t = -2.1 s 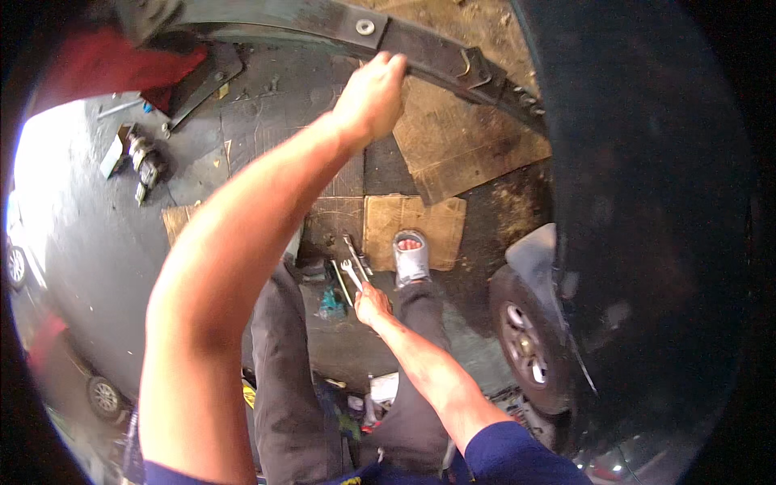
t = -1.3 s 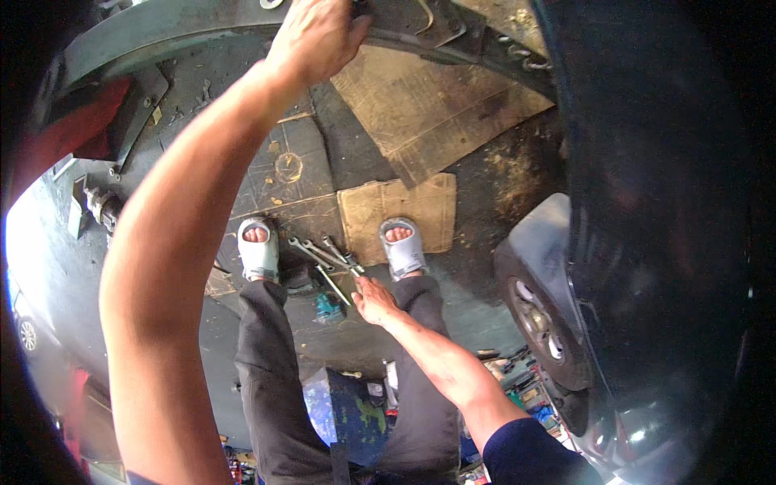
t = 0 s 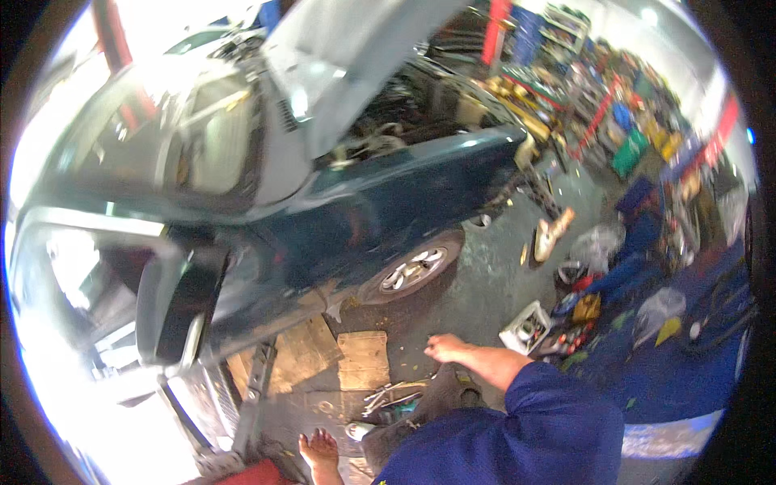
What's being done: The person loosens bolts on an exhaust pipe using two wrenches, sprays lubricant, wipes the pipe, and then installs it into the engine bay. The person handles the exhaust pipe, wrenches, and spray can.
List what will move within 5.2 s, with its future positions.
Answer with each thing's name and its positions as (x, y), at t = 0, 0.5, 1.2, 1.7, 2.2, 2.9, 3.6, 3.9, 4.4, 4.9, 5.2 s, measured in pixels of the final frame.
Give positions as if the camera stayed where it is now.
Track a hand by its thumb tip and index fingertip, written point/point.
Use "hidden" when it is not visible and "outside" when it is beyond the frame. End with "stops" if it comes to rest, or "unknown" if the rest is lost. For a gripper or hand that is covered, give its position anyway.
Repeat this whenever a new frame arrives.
left hand: (297, 433)/(316, 426) (475, 274)/(467, 274) (562, 162)/(559, 160) (553, 127)/(548, 124) (525, 102)/(519, 99) (485, 109)/(478, 108) (491, 102)/(482, 101) (532, 125)/(527, 124) (511, 179)/(505, 184) (505, 189)/(494, 194) (502, 178)/(493, 183)
right hand: (424, 352)/(433, 349) (535, 363)/(536, 365) (565, 298)/(562, 300) (595, 243)/(594, 245) (574, 180)/(574, 185) (522, 135)/(522, 140) (552, 158)/(553, 164) (554, 161)/(555, 163) (532, 179)/(531, 177) (525, 182)/(524, 180) (525, 175)/(524, 173)

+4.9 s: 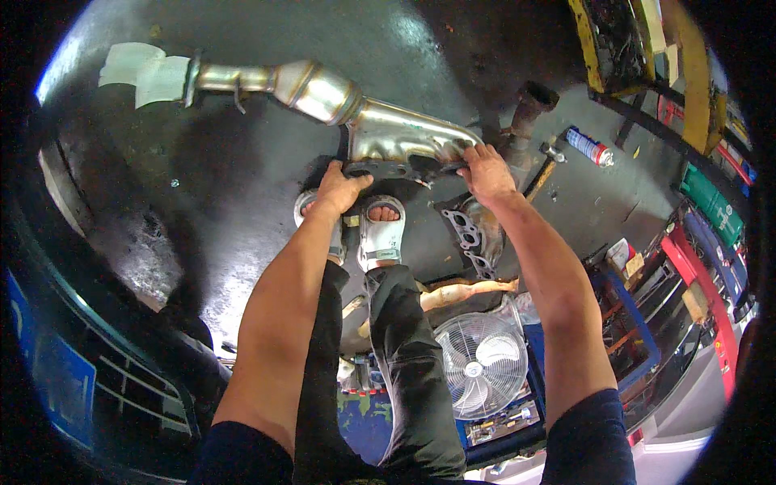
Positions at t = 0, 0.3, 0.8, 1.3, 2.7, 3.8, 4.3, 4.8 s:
shiny steel exhaust manifold pipe with catalytic converter: (358, 112) (350, 108) (286, 419) hidden hidden hidden hidden hidden
left hand: (367, 179)/(335, 162) (355, 167)/(323, 160) (335, 337)/(305, 299) outside unknown
right hand: (462, 172)/(467, 155) (464, 178)/(472, 164) (541, 367)/(546, 330) outside unknown

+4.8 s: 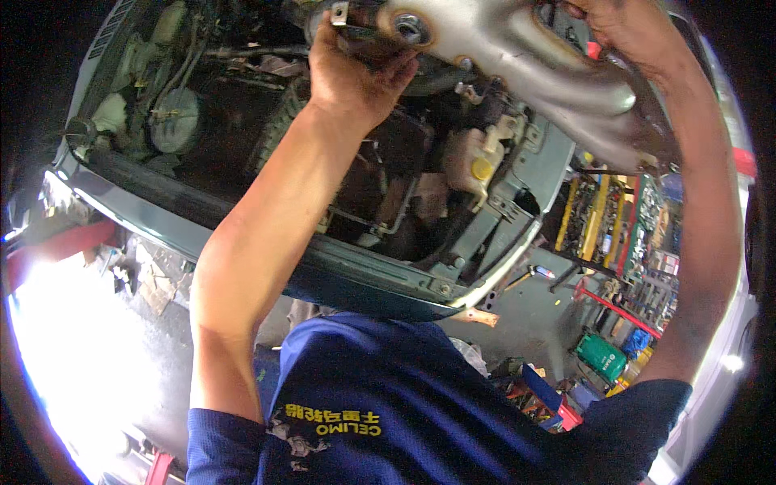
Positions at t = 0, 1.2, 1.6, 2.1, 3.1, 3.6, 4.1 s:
shiny steel exhaust manifold pipe with catalytic converter: (406, 27) outside outside (325, 8) (320, 27) (323, 31) (327, 32)
left hand: (326, 20)/(377, 16) (299, 7)/outside (285, 7)/outside (295, 2)/outside (323, 49)/(312, 52) (314, 23)/(299, 29) (308, 15)/(309, 25)
right hand: outside outside outside outside (328, 8)/(347, 6) (332, 6)/(350, 5) (325, 7)/(337, 0)

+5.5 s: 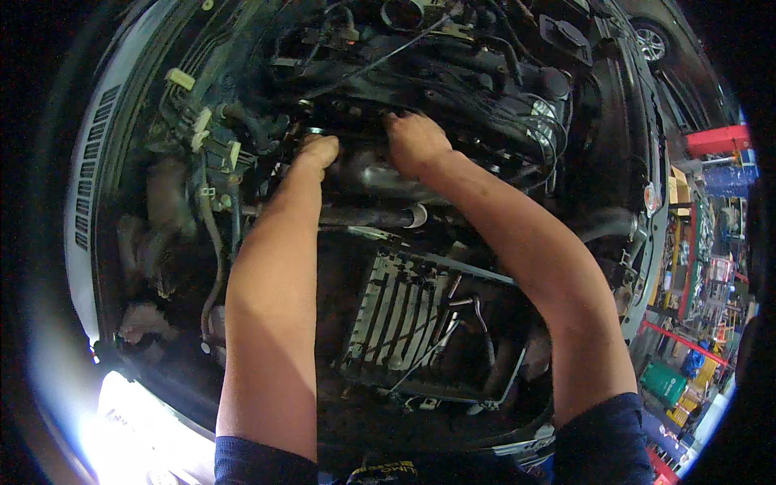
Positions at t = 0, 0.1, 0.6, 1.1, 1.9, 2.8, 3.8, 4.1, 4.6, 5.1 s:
shiny steel exhaust manifold pipe with catalytic converter: (361, 172) (361, 171) (363, 168) (361, 166) (361, 161) (359, 158) (359, 148) stops
left hand: (333, 142)/(321, 141) (332, 144)/(323, 141) (324, 147)/(321, 145) (324, 145)/(321, 144) (325, 137)/(320, 138) (328, 136)/(321, 137) (336, 128)/(318, 122) (334, 136)/(318, 135) (330, 130)/(310, 129) (326, 128)/(309, 127)
right hand: (391, 152)/(395, 131) (413, 163)/(419, 135) (422, 193)/(432, 196) (438, 181)/(429, 178) (420, 177)/(424, 170) (417, 176)/(431, 166) (425, 157)/(434, 160) (423, 164)/(435, 165) (415, 158)/(431, 168) (428, 163)/(433, 165)

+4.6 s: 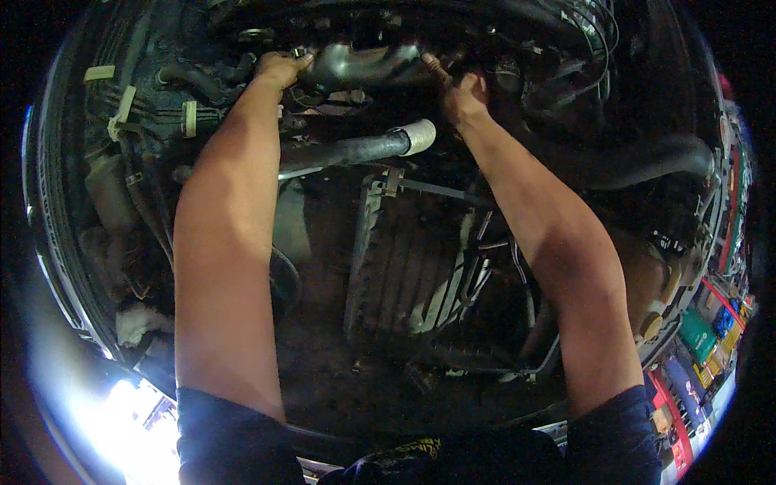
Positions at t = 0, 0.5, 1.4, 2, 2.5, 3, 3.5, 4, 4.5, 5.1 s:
shiny steel exhaust manifold pipe with catalytic converter: (349, 65) (351, 62) (364, 60) (364, 60) (361, 62) stops
right hand: (419, 66)/(443, 77) (438, 71)/(446, 73) (463, 241)/(465, 221) (431, 69)/(429, 68) (383, 67)/(387, 58) (400, 67)/(394, 53) (401, 64)/(398, 46) (404, 59)/(414, 54) (388, 59)/(406, 54) (401, 50)/(413, 58)

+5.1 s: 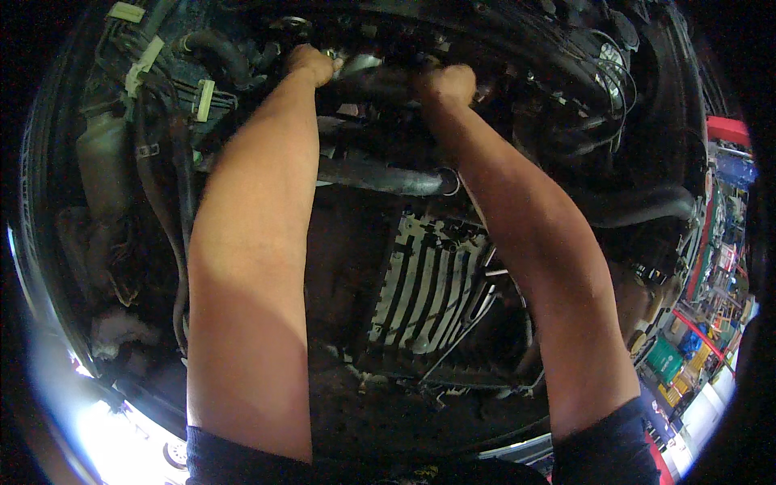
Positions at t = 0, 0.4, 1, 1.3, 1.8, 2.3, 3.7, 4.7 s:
left hand: (340, 65)/(310, 59) (340, 65)/(313, 58) (341, 62)/(312, 58) (339, 62)/(309, 59) (338, 65)/(311, 61) (335, 67)/(307, 62) (336, 62)/(310, 63) (338, 66)/(313, 75)
right hand: (421, 73)/(430, 83) (416, 71)/(426, 79) (410, 87)/(411, 79) (397, 77)/(403, 73) (411, 86)/(408, 73) (412, 85)/(414, 83) (451, 266)/(445, 248) (493, 101)/(480, 93)

